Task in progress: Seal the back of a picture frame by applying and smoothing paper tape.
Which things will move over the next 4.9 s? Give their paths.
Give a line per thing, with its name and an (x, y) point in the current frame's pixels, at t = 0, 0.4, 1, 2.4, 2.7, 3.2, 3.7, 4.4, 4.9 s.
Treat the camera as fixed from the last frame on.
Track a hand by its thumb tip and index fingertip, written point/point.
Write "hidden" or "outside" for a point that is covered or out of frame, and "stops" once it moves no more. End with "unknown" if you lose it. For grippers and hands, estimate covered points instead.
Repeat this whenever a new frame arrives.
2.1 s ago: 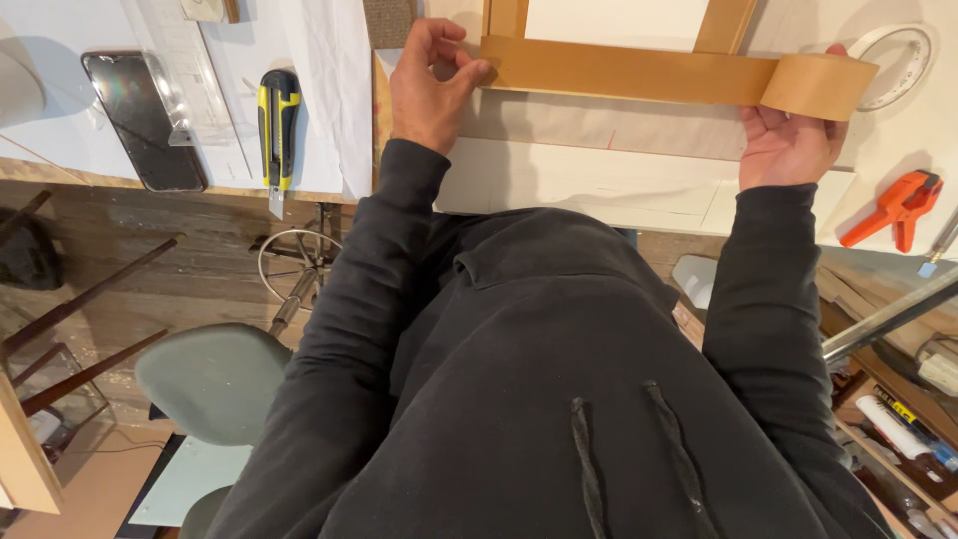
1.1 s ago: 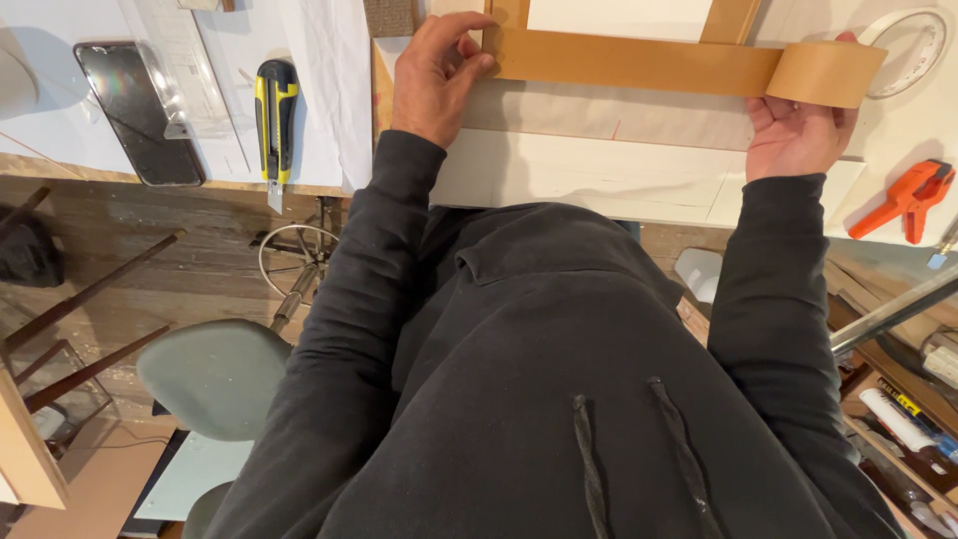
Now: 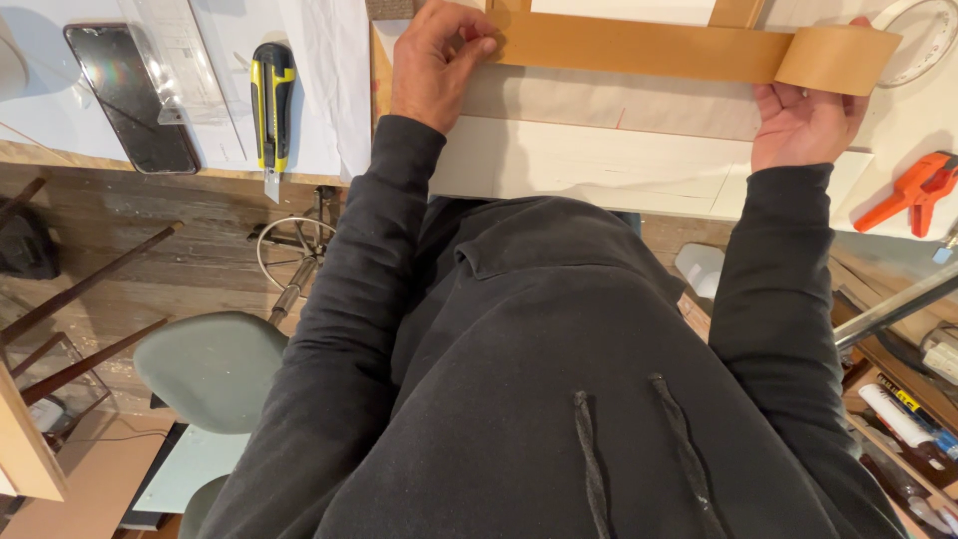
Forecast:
roll of brown paper tape: (840, 58) (836, 59) (792, 69) (796, 71) (801, 74) (781, 34) (830, 10) outside outside
strip of brown paper tape: (626, 46) (631, 47) (655, 43) (644, 31) (646, 41) (674, 106) (918, 165) (931, 122) (931, 122)
yellow and black utility knife: (272, 112) (272, 112) (272, 112) (272, 112) (272, 112) (272, 112) (272, 112) (262, 80) (764, 116)
left hand: (490, 43)/(481, 33) (492, 43)/(483, 27) (491, 48)/(485, 29) (490, 49)/(481, 30) (486, 66)/(477, 46) (513, 124)/(518, 114) (733, 95)/(787, 53) (286, 100)/(235, 68) (718, 178)/(773, 153)
right hand: (826, 66)/(863, 29) (823, 69)/(869, 31) (787, 76)/(851, 44) (787, 77)/(848, 45) (795, 88)/(844, 57) (812, 40)/(855, 6) outside (846, 98)/(863, 91) (747, 142)/(684, 132)

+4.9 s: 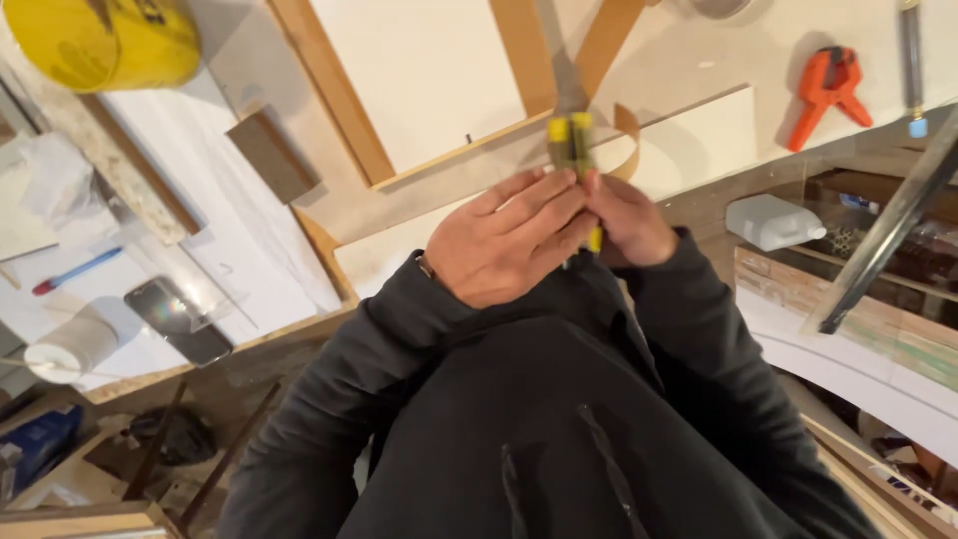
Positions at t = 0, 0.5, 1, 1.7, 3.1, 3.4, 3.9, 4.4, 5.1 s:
strip of brown paper tape: (626, 157) (663, 165) (774, 74) (692, 108) (616, 129) (612, 128) (606, 126) (611, 113) (612, 110)
yellow and black utility knife: (573, 162) (857, 96) (861, 9) outside (754, 131) (741, 94) (749, 86) stops
left hand: (552, 231)/(574, 200) (615, 111)/(593, 81) (699, 45)/outside (688, 29)/(688, 26) (643, 41)/(647, 29) (645, 41)/(649, 30) (657, 70)/(662, 57) (656, 67)/(658, 60) (652, 77)/(650, 68)
right hand: (598, 169)/(553, 179) (793, 123)/(801, 117) (805, 31)/(780, 8) (715, 26)/(736, 16) (737, 149)/(710, 136) (723, 118)/(727, 131) (731, 108)/(736, 116) (736, 109)/(741, 115) (733, 116)/(737, 118)

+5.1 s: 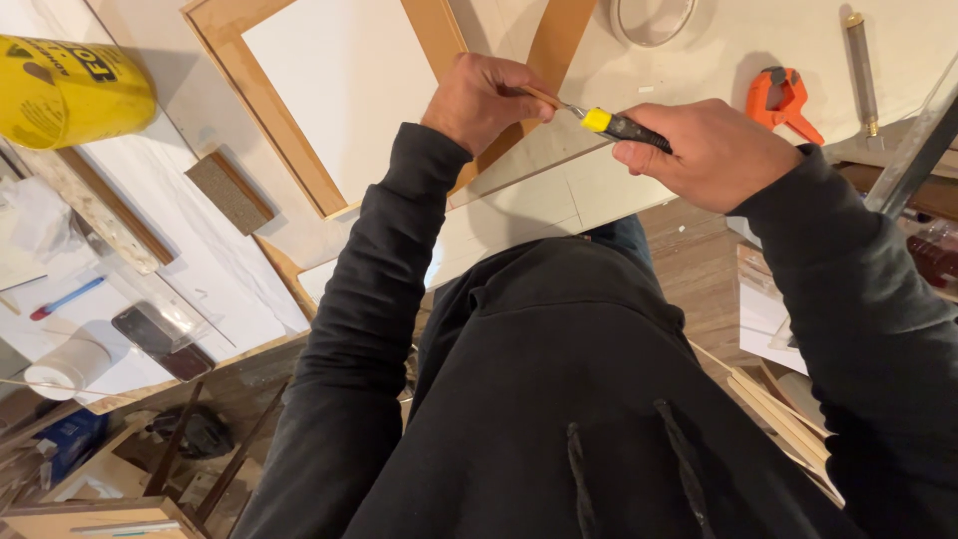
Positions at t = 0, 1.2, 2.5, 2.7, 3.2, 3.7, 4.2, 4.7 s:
strip of brown paper tape: (494, 153) (493, 153) (496, 152) (495, 151) (496, 151) (508, 153) (528, 143) (554, 209)
yellow and black utility knife: (627, 130) (627, 137) (619, 134) (614, 131) (606, 131) (692, 95) outside outside
left hand: (550, 111)/(550, 101) (543, 119)/(548, 105) (548, 120)/(550, 107) (550, 119)/(550, 106) (550, 118)/(551, 104) (551, 122)/(544, 110) (544, 152)/(510, 81) (553, 229)/(535, 175)
right hand: (615, 154)/(632, 151) (620, 162)/(651, 164) (611, 158)/(636, 158) (607, 158)/(631, 156) (602, 154)/(616, 156) (687, 108)/(656, 94) (784, 34)/outside (624, 149)/(625, 150)

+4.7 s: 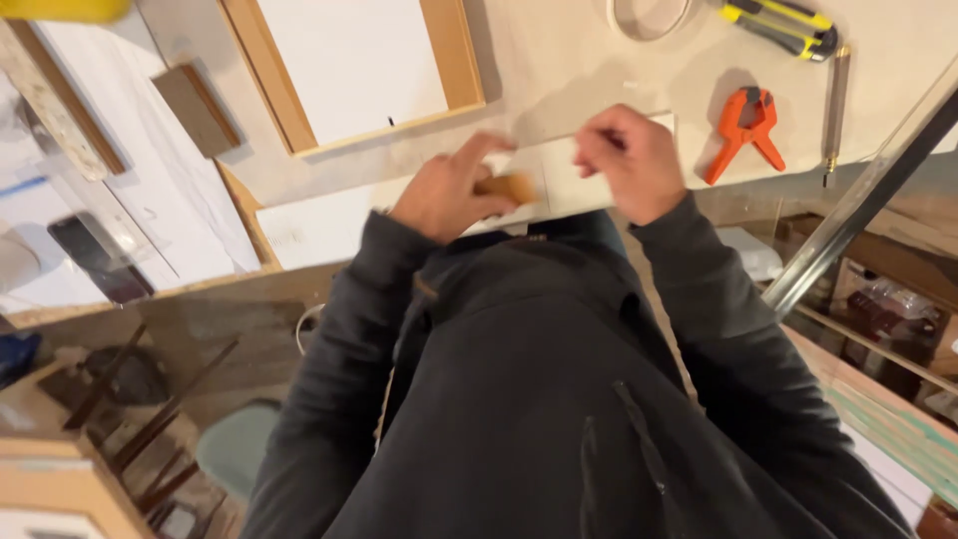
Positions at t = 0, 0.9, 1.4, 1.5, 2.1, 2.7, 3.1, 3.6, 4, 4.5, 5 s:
strip of brown paper tape: (509, 189) (260, 238) (295, 228) (315, 218) (352, 252) (362, 249) (346, 248) (283, 204) (254, 206) (255, 200) (317, 217)
left hand: (505, 208)/(497, 154) (252, 237)/(242, 192) (298, 258)/(288, 174) (302, 284)/(297, 196) (290, 208)/(304, 202) (322, 213)/(325, 206) (292, 213)/(298, 214) (190, 190)/(199, 192) (116, 197)/(124, 199) (124, 201)/(128, 200) (315, 222)/(309, 181)
right hand: (582, 144)/(583, 147) (411, 177)/(411, 180) (339, 226)/(326, 217) (370, 195)/(377, 189) (465, 151)/(470, 134) (361, 216)/(363, 206) (372, 206)/(362, 207) (384, 203)/(385, 203) (402, 194)/(402, 191) (417, 179)/(413, 174) (361, 204)/(352, 190)

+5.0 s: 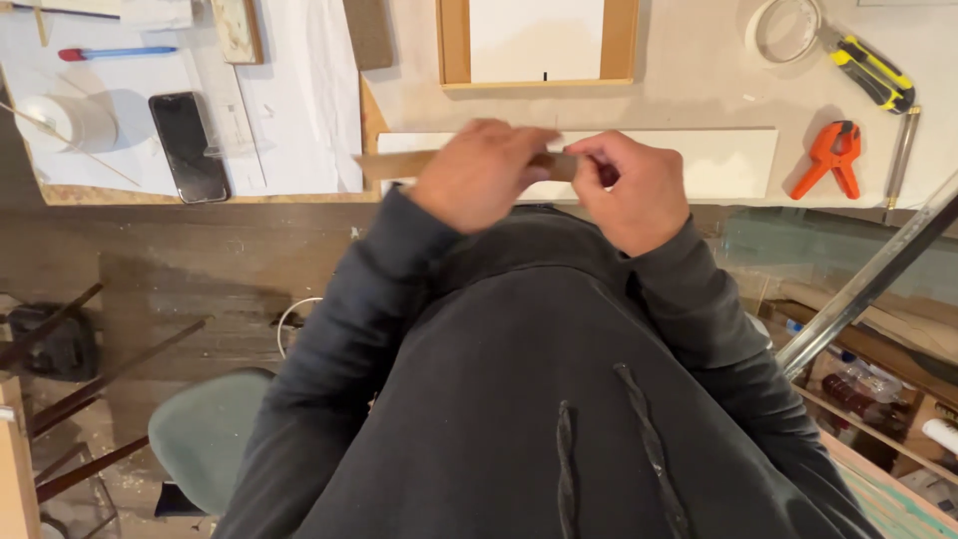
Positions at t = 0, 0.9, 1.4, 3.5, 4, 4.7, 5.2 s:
strip of brown paper tape: (542, 165) (544, 173) (545, 166) (564, 192) stops
foam brush with wooden handle: hidden hidden hidden hidden hidden (612, 136) (634, 188)
left hand: (535, 170)/(544, 131) (459, 169)/(458, 167) (480, 162)/(464, 145) (355, 130)/(320, 149) (358, 134)/(324, 151) (466, 195)/(481, 185) (497, 213)/(503, 209)
right hand: (585, 161)/(577, 148) (655, 173)/(647, 168) (635, 163)/(650, 148) unknown

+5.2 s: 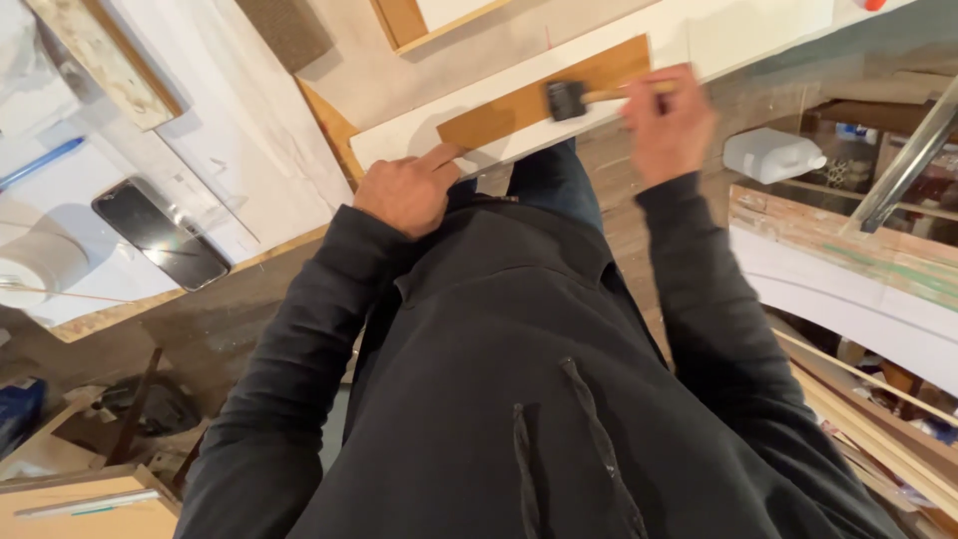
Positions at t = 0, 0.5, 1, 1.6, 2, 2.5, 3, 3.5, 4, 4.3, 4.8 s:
foam brush with wooden handle: (599, 96) (539, 105) (584, 87) (764, 58) (689, 88) (618, 114) (599, 109) (600, 98) (575, 105) (541, 113) (504, 166)
left hand: (439, 193)/(446, 184) (433, 195)/(438, 185) (436, 194)/(440, 183) (429, 176)/(427, 174) (427, 160)/(421, 159) (417, 155)/(406, 159) (411, 158)/(401, 163) (408, 161)/(397, 165) stops
right hand: (637, 82)/(648, 88) (578, 83)/(584, 87) (640, 65)/(645, 76) (778, 67)/(782, 78) (691, 107)/(717, 109) (587, 132)/(610, 146) (590, 131)/(609, 153) (593, 114)/(609, 131) (570, 118)/(587, 136) (540, 135)/(547, 142) (515, 177)/(536, 180)

